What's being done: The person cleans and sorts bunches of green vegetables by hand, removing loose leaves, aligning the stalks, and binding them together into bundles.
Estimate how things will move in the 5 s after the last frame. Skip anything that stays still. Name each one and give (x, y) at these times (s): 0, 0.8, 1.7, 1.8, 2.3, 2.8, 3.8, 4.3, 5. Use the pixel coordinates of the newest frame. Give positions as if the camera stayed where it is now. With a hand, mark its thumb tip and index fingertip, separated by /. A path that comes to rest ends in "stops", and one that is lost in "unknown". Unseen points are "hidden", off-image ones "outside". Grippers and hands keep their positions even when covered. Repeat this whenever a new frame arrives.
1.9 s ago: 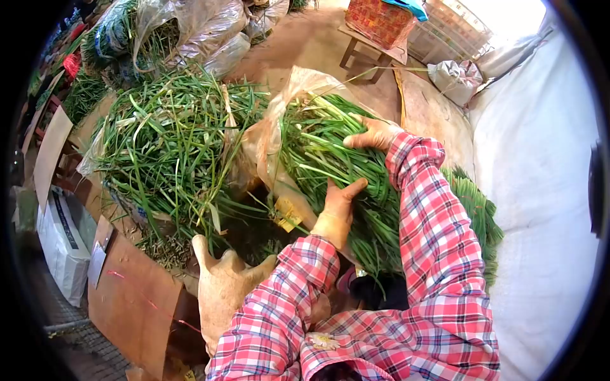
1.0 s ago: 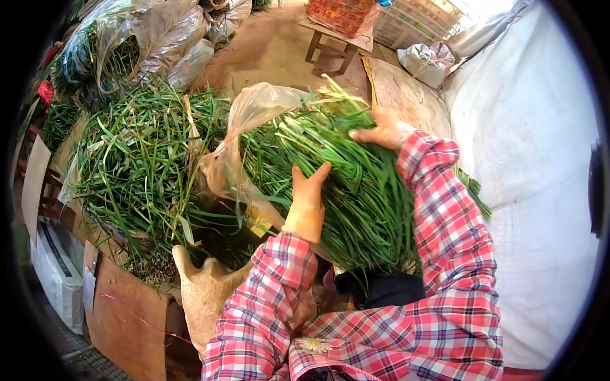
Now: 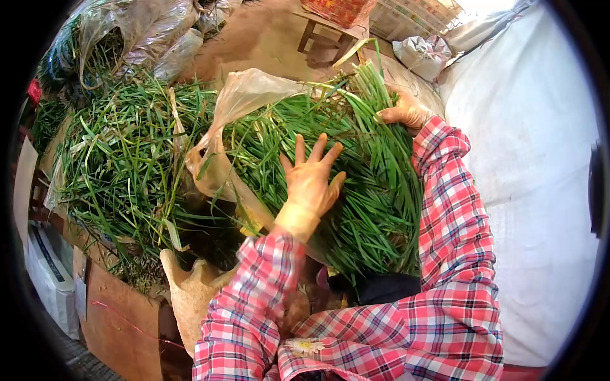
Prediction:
large bunch of green chives: (383, 157) (528, 189) (508, 233) (515, 244) (520, 258) (400, 346) (273, 349) (270, 346) (301, 326)
small handful of green chives: hidden hidden (290, 147) (295, 141) (294, 171) stops
left hand: (336, 175)/(331, 144) (326, 170)/(319, 152) (308, 172)/(311, 176) (324, 188)/(306, 178) (453, 256)/(445, 205) (308, 358)/(364, 326) (262, 372)/(284, 350) (244, 327)/(258, 315) (288, 328)/(295, 313)

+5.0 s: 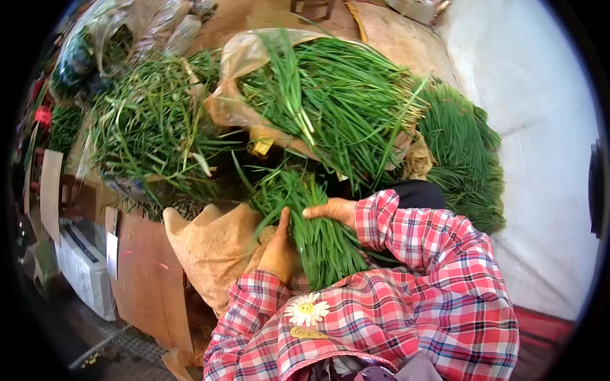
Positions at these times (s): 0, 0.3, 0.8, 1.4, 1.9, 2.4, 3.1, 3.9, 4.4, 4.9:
large bunch of green chives: (310, 224) (307, 234) (298, 247) (250, 259) (241, 252) (237, 250) (250, 245) (253, 246) (243, 249) (218, 236)
small handful of green chives: (290, 86) (290, 86) (290, 86) (290, 86) (293, 79) (301, 50) (364, 82) hidden hidden hidden
left hand: (297, 229)/(306, 217) (303, 227)/(312, 226) (303, 233)/(313, 234) (252, 291)/(259, 285) (252, 297)/(252, 271) (249, 297)/(251, 268) (260, 295)/(247, 257) (284, 337)/(263, 297) (283, 321)/(259, 291) (223, 317)/(205, 297)
right hand: (303, 212)/(297, 214) (303, 261)/(310, 236) (397, 107)/(404, 104) outside (310, 114)/(298, 114) (318, 78)/(314, 77) (414, 87)/(409, 87) (300, 226)/(254, 237) (265, 257)/(248, 256) (245, 242)/(239, 221)

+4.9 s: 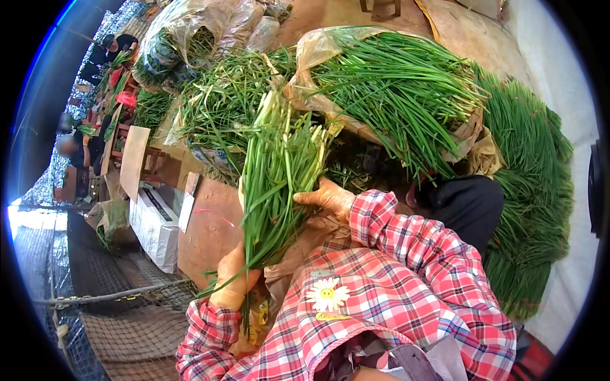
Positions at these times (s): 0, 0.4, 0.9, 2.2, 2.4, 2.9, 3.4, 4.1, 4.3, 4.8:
large bunch of green chives: (276, 190) (279, 211) (270, 211) (280, 245) (276, 245) (282, 218) (276, 220) (278, 224) (273, 224) (264, 229)
left hand: (263, 262)/(254, 241) (262, 263)/(258, 247) (252, 268)/(249, 252) (234, 292)/(234, 266) (232, 284)/(233, 259) (227, 267)/(226, 248) (235, 274)/(231, 256) (244, 280)/(244, 261) (244, 287)/(242, 267) (256, 283)/(257, 265)
right hand: (296, 196)/(298, 184) (356, 162)/(351, 162) (301, 208)/(293, 173) (331, 140)/(329, 124) (311, 169)/(296, 156) (373, 156)/(367, 154) (344, 128)/(340, 126) (374, 148)/(379, 148) (405, 184)/(410, 184) (278, 206)/(265, 194)

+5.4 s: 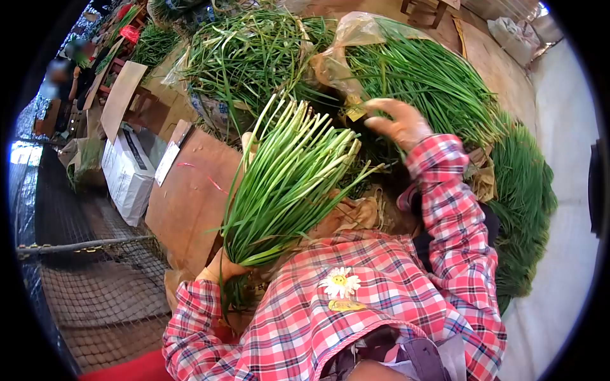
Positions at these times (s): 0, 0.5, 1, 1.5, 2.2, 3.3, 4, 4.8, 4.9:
large bunch of green chives: (283, 190) (280, 192) (279, 185) (282, 175) (283, 176) (277, 197) (283, 197) (291, 199) (291, 198)
left hand: (260, 265)/(262, 243) (261, 256)/(262, 239) (258, 267)/(260, 241) (259, 266)/(266, 246) (257, 263)/(266, 252) (249, 263)/(247, 247) (255, 266)/(254, 249) (254, 262)/(257, 251) (255, 266)/(258, 255)
right hand: (369, 123)/(371, 105) (338, 156)/(329, 149) (371, 125)/(373, 122) (342, 170)/(344, 139) (326, 174)/(323, 157) (343, 181)/(337, 149) (385, 119)/(390, 107) (331, 113)/(336, 111) (316, 145)/(325, 133)

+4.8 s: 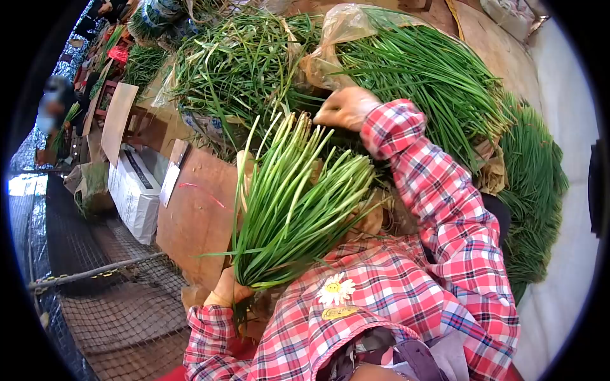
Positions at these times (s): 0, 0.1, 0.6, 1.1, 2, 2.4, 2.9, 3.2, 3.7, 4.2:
large bunch of green chives: (291, 210) (290, 210) (295, 210) (295, 215) (290, 212) (277, 211) (276, 213) (278, 224) (282, 213) (274, 204)
left hand: (261, 274)/(263, 263) (263, 278)/(265, 266) (262, 283)/(259, 265) (262, 284)/(258, 264) (267, 294)/(268, 270) (266, 286)/(264, 255) (269, 285)/(270, 256) (272, 283)/(273, 256) (266, 284)/(268, 259) (272, 279)/(271, 249)
right hand: (319, 121)/(326, 117) (308, 154)/(317, 140) (300, 120)/(299, 106) (293, 152)/(297, 134) (318, 123)/(318, 128) (324, 192)/(311, 163) (369, 98)/(364, 97) (261, 226)/(240, 216) (411, 9)/(406, 4) (284, 248)/(288, 237)

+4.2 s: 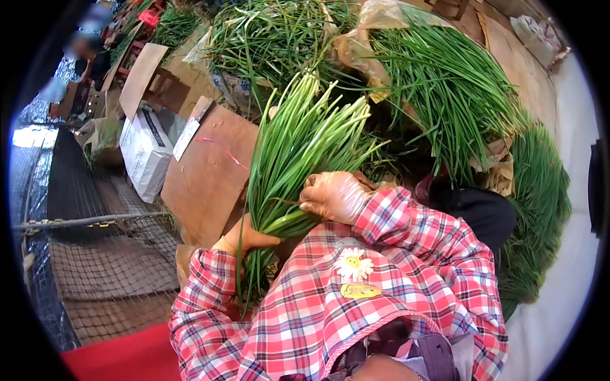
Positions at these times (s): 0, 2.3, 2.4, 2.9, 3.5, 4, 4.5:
left hand: (280, 242)/(285, 211) (270, 237)/(274, 211) (268, 241)/(273, 219) (272, 240)/(276, 223) (277, 238)/(284, 221) (271, 240)/(275, 231) (269, 238)/(275, 226)
right hand: (301, 208)/(306, 199) (405, 106)/(411, 98) (385, 107)/(390, 94) (352, 138)/(351, 119) (367, 145)/(362, 144) (348, 137)/(347, 147) (334, 164)/(339, 166)

